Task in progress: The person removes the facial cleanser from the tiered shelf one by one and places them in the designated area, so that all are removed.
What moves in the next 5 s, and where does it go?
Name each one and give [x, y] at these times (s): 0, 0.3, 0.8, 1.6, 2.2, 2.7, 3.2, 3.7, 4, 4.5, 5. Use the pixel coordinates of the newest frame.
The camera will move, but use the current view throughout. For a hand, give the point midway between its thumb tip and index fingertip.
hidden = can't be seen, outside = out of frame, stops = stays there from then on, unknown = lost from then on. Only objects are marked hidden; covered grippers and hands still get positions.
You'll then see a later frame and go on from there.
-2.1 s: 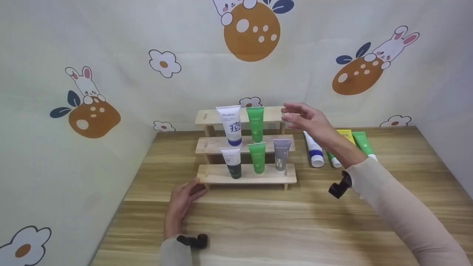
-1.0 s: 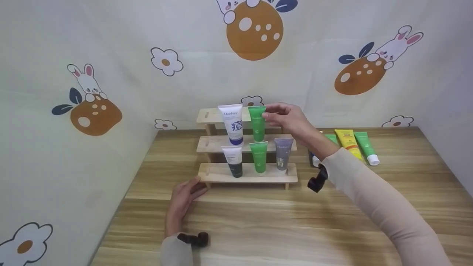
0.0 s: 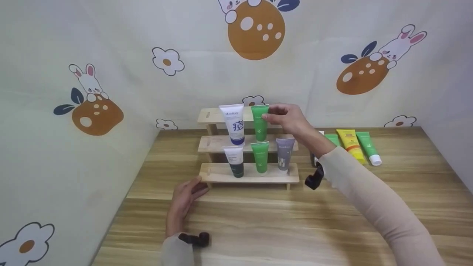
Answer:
green cleanser tube with white cap: [260, 123] [267, 122] [288, 122] [326, 128] [360, 127] [384, 128] [393, 135] [393, 140] [389, 143] [386, 146] [384, 146]
right hand: [260, 116] [267, 111] [289, 112] [330, 117] [365, 116] [389, 115] [396, 119] [392, 124] [389, 126] [386, 129] [385, 130]

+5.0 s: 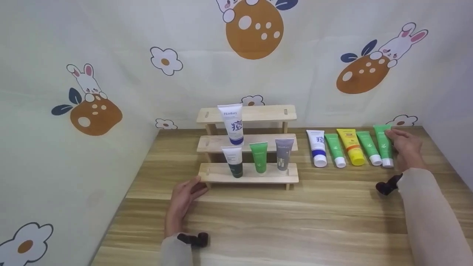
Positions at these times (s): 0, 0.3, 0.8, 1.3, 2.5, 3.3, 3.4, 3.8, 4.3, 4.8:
white and blue cleanser tube: [234, 124] [234, 124] [234, 124] [234, 124] [234, 124] [234, 124] [234, 124] [234, 124] [234, 124] [247, 118]
right hand: [385, 130] [384, 130] [385, 127] [372, 113] [285, 104] [241, 111] [239, 113] [235, 113] [234, 115] [247, 107]

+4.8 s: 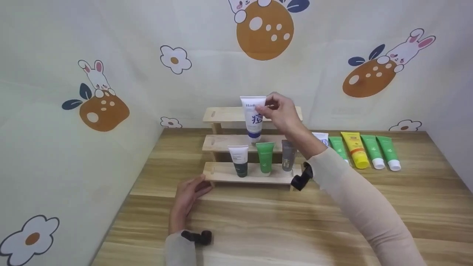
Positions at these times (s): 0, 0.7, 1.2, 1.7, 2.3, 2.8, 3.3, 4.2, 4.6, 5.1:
white and blue cleanser tube: [253, 118] [294, 115] [317, 119] [328, 143] [329, 157] [327, 170] [331, 181] [331, 187] [331, 189] [330, 192]
right hand: [255, 107] [298, 104] [323, 110] [333, 129] [333, 142] [330, 151] [330, 161] [328, 168] [327, 170] [327, 173]

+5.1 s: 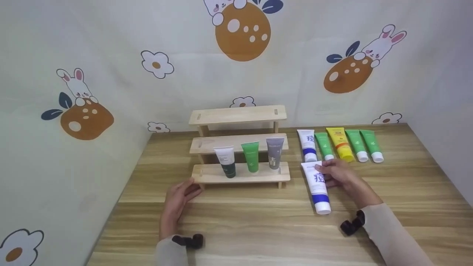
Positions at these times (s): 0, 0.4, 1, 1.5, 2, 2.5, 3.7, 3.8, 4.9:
right hand: [314, 168] [314, 169] [315, 169] [322, 159] [311, 154] [300, 148] [278, 143] [277, 144] [274, 151]

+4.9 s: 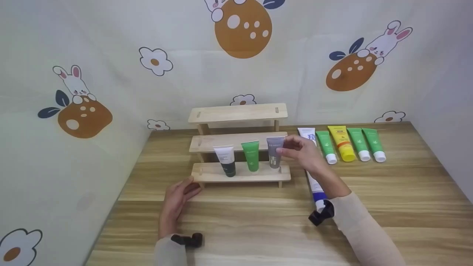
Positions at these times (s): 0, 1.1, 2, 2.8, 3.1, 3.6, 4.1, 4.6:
gray cleanser tube: [275, 152] [309, 158] [330, 165] [337, 173] [338, 177] [338, 183] stops
right hand: [275, 150] [310, 147] [330, 150] [336, 160] [336, 164] [335, 170] stops

